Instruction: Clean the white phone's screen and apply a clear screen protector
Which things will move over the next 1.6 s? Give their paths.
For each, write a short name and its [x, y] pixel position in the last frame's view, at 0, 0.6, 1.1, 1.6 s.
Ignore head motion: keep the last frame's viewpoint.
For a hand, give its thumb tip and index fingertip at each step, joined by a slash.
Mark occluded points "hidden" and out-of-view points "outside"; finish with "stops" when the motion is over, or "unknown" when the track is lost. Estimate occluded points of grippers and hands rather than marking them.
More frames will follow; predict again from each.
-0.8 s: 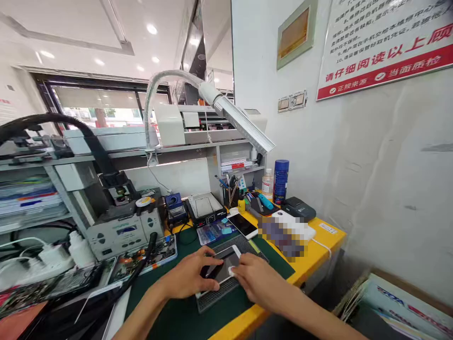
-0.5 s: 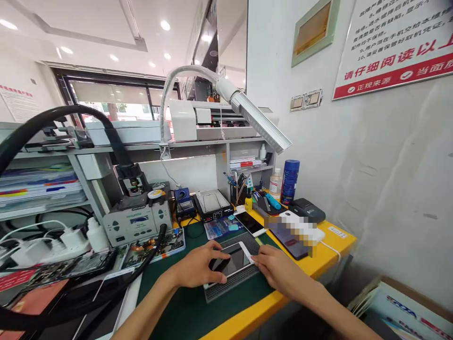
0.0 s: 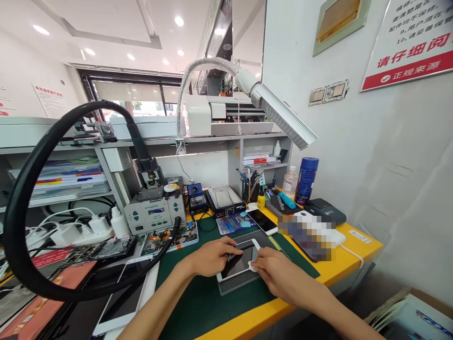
small white cleaning wipe: [252, 266] [219, 278] hidden hidden
right hand: [259, 267]/[261, 281] [227, 279]/[226, 280] unknown

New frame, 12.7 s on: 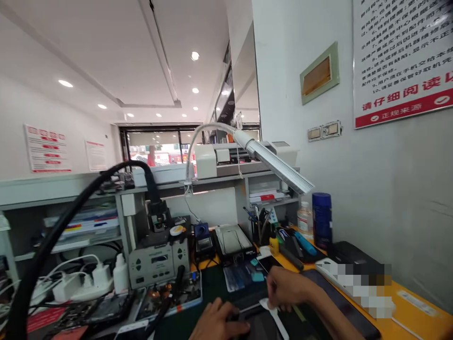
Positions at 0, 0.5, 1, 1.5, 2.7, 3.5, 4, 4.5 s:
small white cleaning wipe: [270, 308] [269, 304] [279, 325] [274, 315] [267, 303] outside outside outside
right hand: [273, 307]/[277, 308] [271, 303]/[278, 307] [284, 326]/[288, 326] [279, 317]/[283, 317] [269, 300]/[273, 307] outside outside outside

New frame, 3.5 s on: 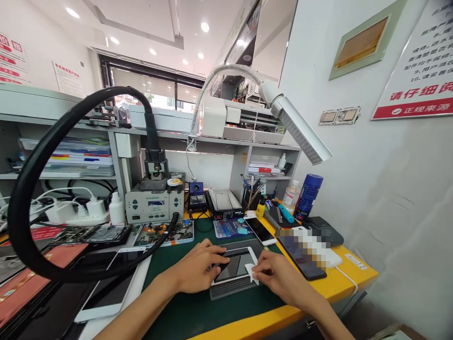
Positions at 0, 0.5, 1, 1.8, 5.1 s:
small white cleaning wipe: [251, 272] [204, 291] [256, 270] [256, 264] [217, 248]
left hand: [221, 269]/[233, 259] [213, 266]/[229, 271] [213, 267]/[234, 262] [257, 311]/[251, 277] [252, 298]/[245, 272]
right hand: [253, 271]/[259, 285] [211, 286]/[210, 291] [260, 271]/[258, 278] [260, 262]/[258, 267] [218, 256]/[218, 255]

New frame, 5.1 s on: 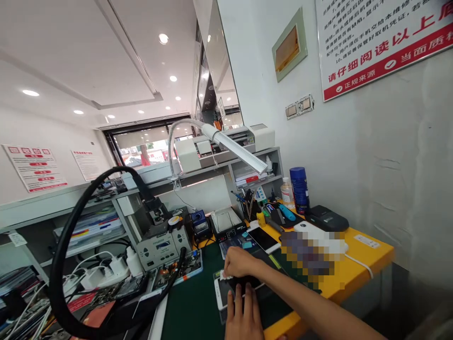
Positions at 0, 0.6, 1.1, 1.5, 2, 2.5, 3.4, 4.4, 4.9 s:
small white cleaning wipe: [224, 275] [260, 267] [267, 282] [261, 274] [256, 265] [264, 282] [236, 272] [215, 318] [212, 291]
left hand: [268, 319]/[257, 292] outside/[260, 294] outside/[259, 294] outside/[259, 295] outside/[258, 295] outside/[257, 293] outside/[257, 292] outside/[254, 294] outside/[256, 292]
right hand: [225, 283]/[226, 282] [261, 266]/[263, 272] [269, 284]/[275, 294] [263, 274]/[266, 281] [258, 266]/[262, 278] [273, 287]/[273, 300] [245, 278]/[245, 281] [221, 320]/[220, 322] [214, 291]/[212, 292]

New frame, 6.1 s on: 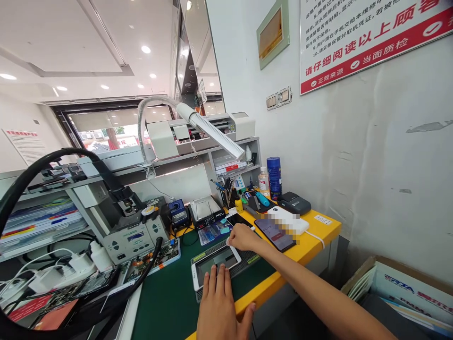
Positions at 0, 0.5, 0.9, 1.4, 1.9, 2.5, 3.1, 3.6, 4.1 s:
small white cleaning wipe: [229, 243] [238, 253] [239, 253] [239, 254] [227, 263] hidden hidden hidden [236, 230]
left hand: [253, 304]/[230, 268] [237, 285]/[231, 268] [224, 267]/[229, 267] [219, 265]/[227, 257] [218, 261]/[228, 256] [219, 257]/[228, 259] [254, 258]/[231, 287] [236, 259]/[226, 263] [207, 253]/[201, 260]
right hand: [227, 243]/[228, 240] [240, 252]/[247, 265] [240, 254]/[250, 268] [243, 255]/[237, 261] [233, 266]/[231, 273] [216, 278]/[215, 276] [218, 300]/[207, 286] outside/[171, 325] [237, 226]/[236, 231]

